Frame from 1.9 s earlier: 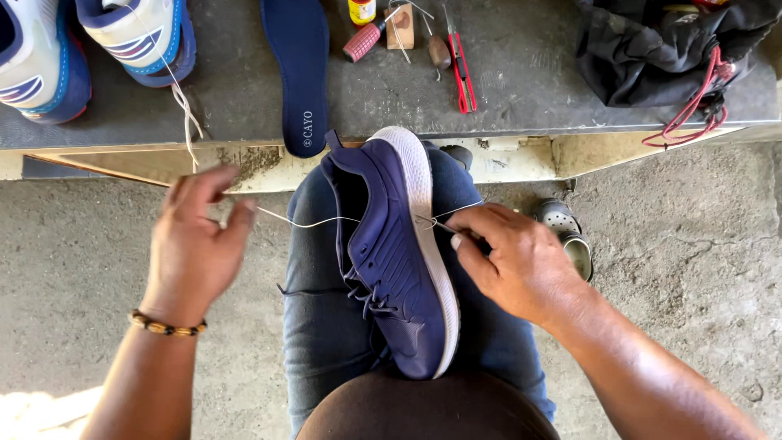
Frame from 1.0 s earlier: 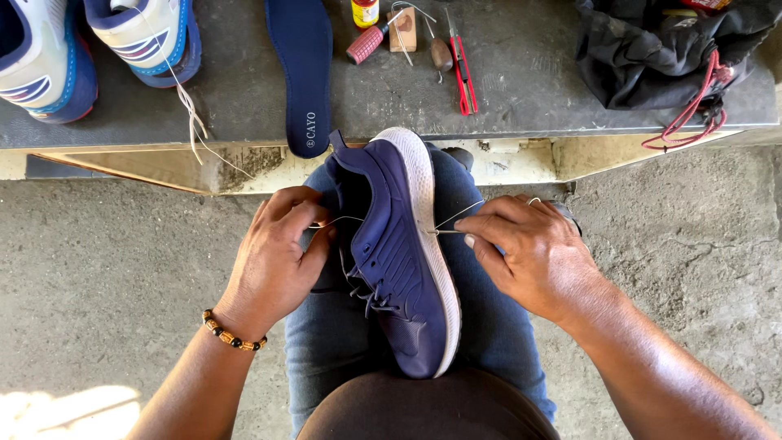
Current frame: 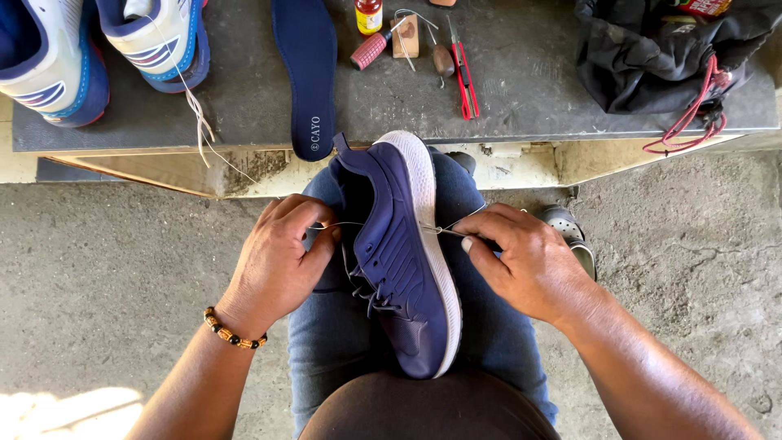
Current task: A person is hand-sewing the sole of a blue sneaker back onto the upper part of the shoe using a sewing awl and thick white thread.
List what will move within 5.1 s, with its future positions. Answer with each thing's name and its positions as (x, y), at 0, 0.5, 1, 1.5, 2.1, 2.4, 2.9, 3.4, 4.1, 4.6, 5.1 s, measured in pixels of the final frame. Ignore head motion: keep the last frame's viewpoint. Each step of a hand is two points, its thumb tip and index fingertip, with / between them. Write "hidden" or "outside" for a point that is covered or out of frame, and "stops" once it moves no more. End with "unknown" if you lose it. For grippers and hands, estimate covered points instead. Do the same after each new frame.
sewing awl with dark handle: (472, 238) (478, 238) (497, 254) (509, 253) (524, 253) (466, 240) (529, 210) (467, 255) (463, 249) (438, 242) (457, 240)
thick white thread: (459, 220) (458, 215) (458, 225) (514, 200) (451, 239) (331, 223) (344, 187) (455, 216) (455, 216) (455, 216) (314, 234)
left hand: (335, 232)/(332, 224) (338, 232)/(332, 223) (335, 236)/(335, 229) (321, 230)/(327, 227) (334, 242)/(339, 232) (331, 225)/(313, 229) (343, 223)/(332, 192) (401, 264)/(402, 245) (398, 265)/(391, 261) (393, 268)/(382, 257) (290, 233)/(263, 233)
right hand: (467, 241)/(456, 233) (476, 241)/(466, 237) (496, 254)/(478, 253) unknown

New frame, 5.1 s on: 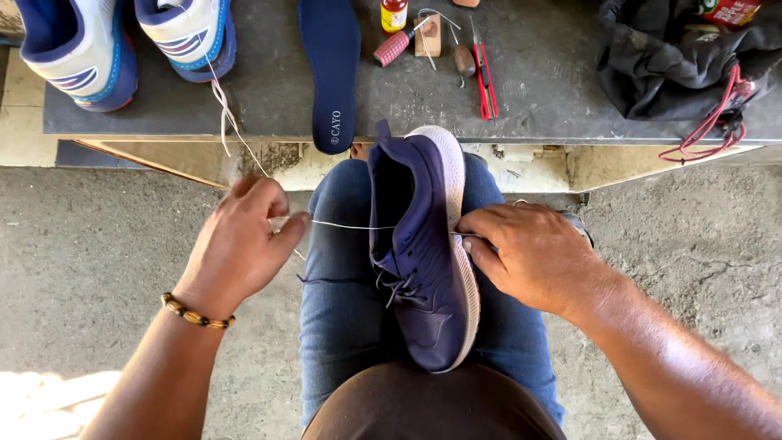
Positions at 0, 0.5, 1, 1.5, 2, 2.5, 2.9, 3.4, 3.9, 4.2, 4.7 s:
navy blue sneaker with white sole: (425, 248) (423, 248) (423, 250) (421, 247) (419, 248) (417, 247) (417, 246) (415, 246) (414, 246) (406, 256) (414, 249)
sewing awl with dark handle: (474, 237) (466, 237) (465, 242) (490, 241) (504, 232) (533, 250) (486, 228) (583, 244) (494, 250) (467, 269) (489, 257)
thick white thread: (336, 225) (369, 205) (305, 209) (470, 216) (475, 217) (478, 230) (346, 206) (476, 218) stops
left hand: (312, 223)/(286, 222) (337, 206)/(345, 205) (380, 225)/(390, 225) (378, 250)/(407, 231) (384, 244)/(398, 236) (366, 221)/(379, 199) (274, 188)/(279, 174) (367, 225)/(373, 190) (374, 227)/(371, 188) (366, 230)/(372, 205) (379, 232)/(381, 192)
right hand: (470, 245)/(466, 235) (464, 244)/(468, 236) (457, 251)/(467, 240) (456, 246)/(495, 242) (458, 242)/(513, 247) (534, 235)/(513, 250) (488, 235)/(474, 226) (588, 246)/(568, 242) (497, 259)/(482, 240) (463, 269)/(450, 258) (488, 264)/(473, 249)

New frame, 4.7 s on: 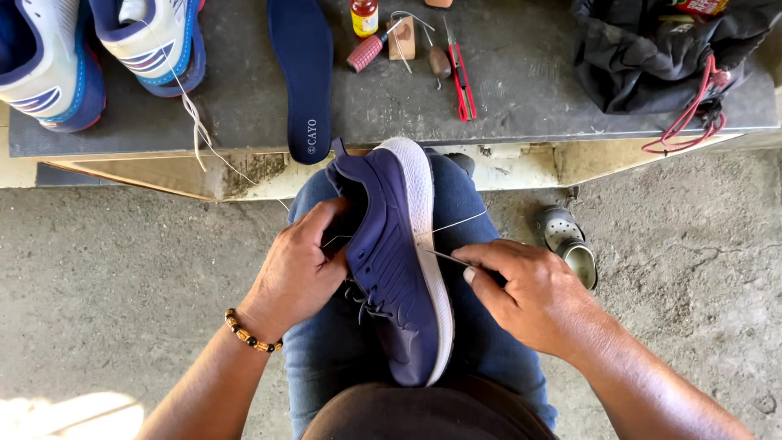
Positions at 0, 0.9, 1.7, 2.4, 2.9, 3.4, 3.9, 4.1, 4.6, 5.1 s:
sewing awl with dark handle: (470, 264) (475, 250) (470, 249) (461, 263) (468, 264) (466, 249) (467, 257) (468, 257) (470, 260) (462, 266)
right hand: (470, 271)/(453, 256) (478, 251)/(463, 245) (463, 251)/(447, 245) (465, 264)/(444, 270) (464, 269)/(449, 259) (460, 253)/(447, 244) (462, 262)/(450, 256) (465, 261)/(454, 255) (466, 264)/(454, 257) (465, 273)/(449, 271)

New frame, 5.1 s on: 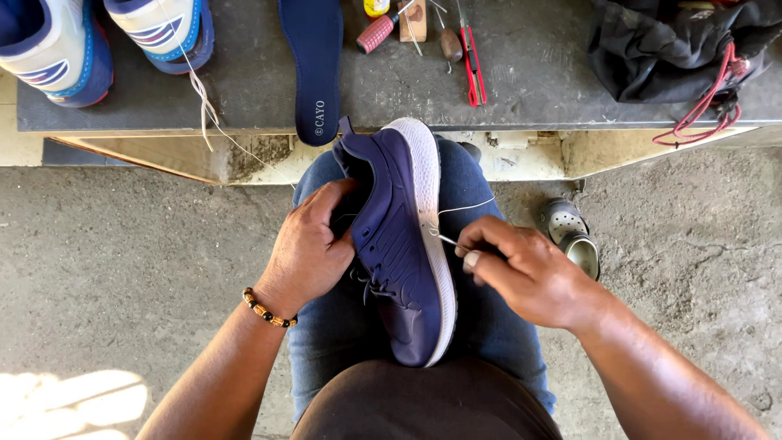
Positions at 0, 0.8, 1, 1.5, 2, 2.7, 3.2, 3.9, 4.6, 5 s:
sewing awl with dark handle: (469, 249) (469, 252) (469, 246) (475, 248) (512, 234) (471, 226) (478, 228) (481, 233) (492, 235) (466, 259)
thick white thread: (461, 209) (465, 211) (463, 209) (464, 211) (468, 222) (328, 201) (448, 222) (468, 214) (459, 219) (455, 223)
left hand: (361, 221)/(361, 184) (366, 221)/(364, 186) (365, 221)/(364, 186) (367, 221)/(365, 185) (365, 234)/(369, 206) (267, 185)/(257, 198) (344, 216)/(343, 198) (358, 221)/(356, 212) stops
right hand: (472, 257)/(456, 254) (465, 253)/(452, 242) (466, 249)/(454, 239) (470, 249)/(457, 239) (478, 246)/(486, 243) (465, 234)/(455, 221) (471, 230)/(461, 223) (478, 236)/(465, 229) (491, 244)/(468, 230) (457, 265)/(447, 256)

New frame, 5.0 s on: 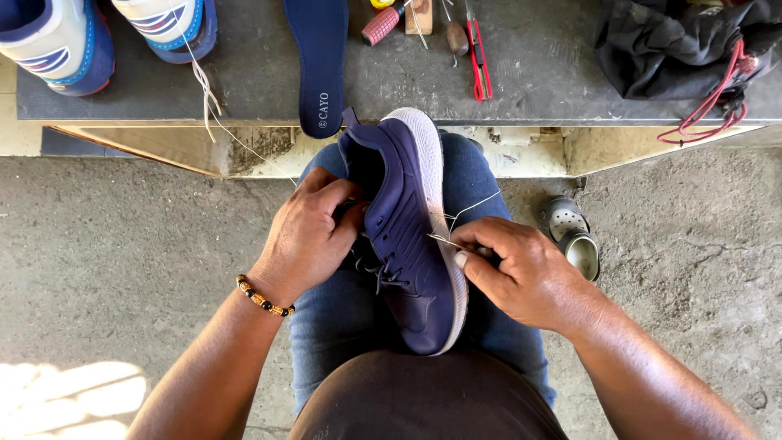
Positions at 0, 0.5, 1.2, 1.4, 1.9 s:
sewing awl with dark handle: (470, 251) (489, 235) (521, 232) (515, 245) (496, 200)
thick white thread: (459, 214) (463, 213) (469, 197) stops
left hand: (362, 208)/(360, 199) (361, 211)/(361, 200) (368, 159)/(350, 172) (417, 203)/(397, 211) (399, 248)/(401, 241)
right hand: (461, 257)/(451, 247) (463, 233)/(457, 231) (534, 246)/(507, 215) (521, 254)/(498, 251) (489, 216)/(476, 179)

